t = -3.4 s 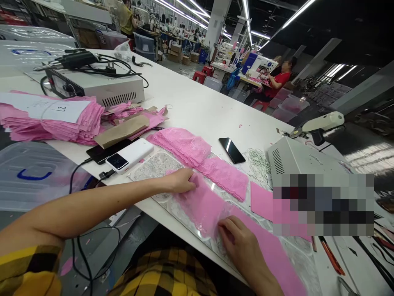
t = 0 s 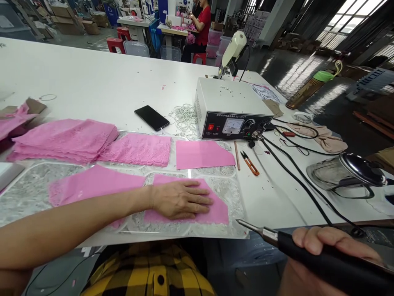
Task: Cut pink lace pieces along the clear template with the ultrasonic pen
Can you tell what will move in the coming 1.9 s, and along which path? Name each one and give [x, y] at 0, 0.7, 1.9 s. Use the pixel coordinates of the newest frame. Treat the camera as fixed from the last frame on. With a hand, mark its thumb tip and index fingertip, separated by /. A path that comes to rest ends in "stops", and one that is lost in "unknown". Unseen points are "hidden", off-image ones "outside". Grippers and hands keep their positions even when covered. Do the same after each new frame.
black-handled ultrasonic pen: [329, 263] [313, 255] [313, 254]
right hand: [389, 290]/[333, 232] [351, 273]/[309, 235] [347, 273]/[311, 237]

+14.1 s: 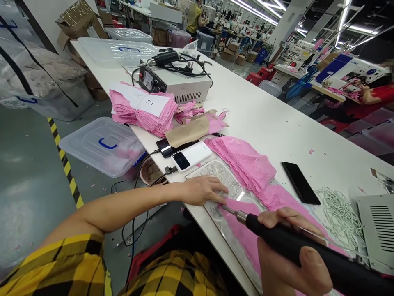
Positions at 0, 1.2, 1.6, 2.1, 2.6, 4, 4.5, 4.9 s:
black-handled ultrasonic pen: [305, 249] [326, 250] [324, 247] [326, 250] [372, 272] [386, 271] [367, 263] [363, 259]
left hand: [209, 195]/[224, 206] [212, 195]/[224, 204] [213, 195]/[223, 205] [210, 190]/[222, 203] [211, 190]/[223, 202] [220, 200]/[236, 206] [220, 201]/[234, 207] [220, 202]/[233, 208]
right hand: [303, 249]/[288, 220] [303, 232]/[294, 214] [295, 223]/[287, 214] [299, 230]/[290, 215] [331, 241]/[322, 223] [346, 236]/[339, 230] [334, 235]/[327, 226] [329, 232]/[321, 228]

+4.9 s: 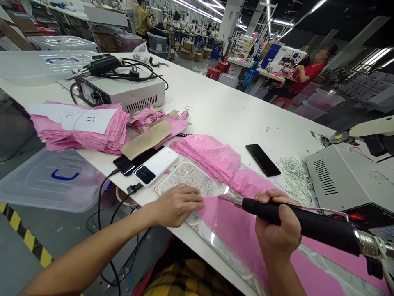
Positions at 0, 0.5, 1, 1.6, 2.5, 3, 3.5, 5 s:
black-handled ultrasonic pen: [305, 222] [294, 219] [295, 218] [363, 254] [362, 252] [358, 251] [389, 274] outside
left hand: [193, 207]/[205, 209] [191, 208]/[203, 210] [188, 206]/[202, 210] [192, 202]/[207, 206] [227, 210]/[232, 203] [226, 210]/[232, 203] [225, 209]/[232, 203] [223, 207]/[234, 202]
right hand: [280, 206]/[275, 203] [268, 203]/[263, 198] [270, 203]/[265, 199] [331, 229]/[324, 221] [323, 226]/[317, 217] [315, 220]/[310, 217] [348, 243]/[341, 234] [387, 272]/[377, 264]

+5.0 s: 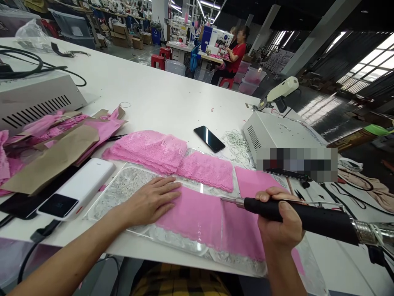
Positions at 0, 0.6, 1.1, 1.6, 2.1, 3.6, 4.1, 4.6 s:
black-handled ultrasonic pen: [305, 220] [314, 232] [313, 231] [317, 251] [320, 253] [319, 217] [323, 226] [327, 232]
left hand: [173, 204]/[184, 194] [173, 204]/[183, 194] [173, 203]/[183, 194] [174, 204]/[183, 194] [172, 204]/[183, 194] [232, 262]/[235, 245] [233, 266]/[236, 253] [235, 270]/[237, 254]
right hand: [280, 204]/[276, 201] [293, 220]/[282, 211] [289, 219]/[281, 213] [301, 239]/[287, 227] [298, 239]/[286, 232] [288, 202]/[284, 199] [299, 215]/[290, 209] [305, 221]/[294, 213]

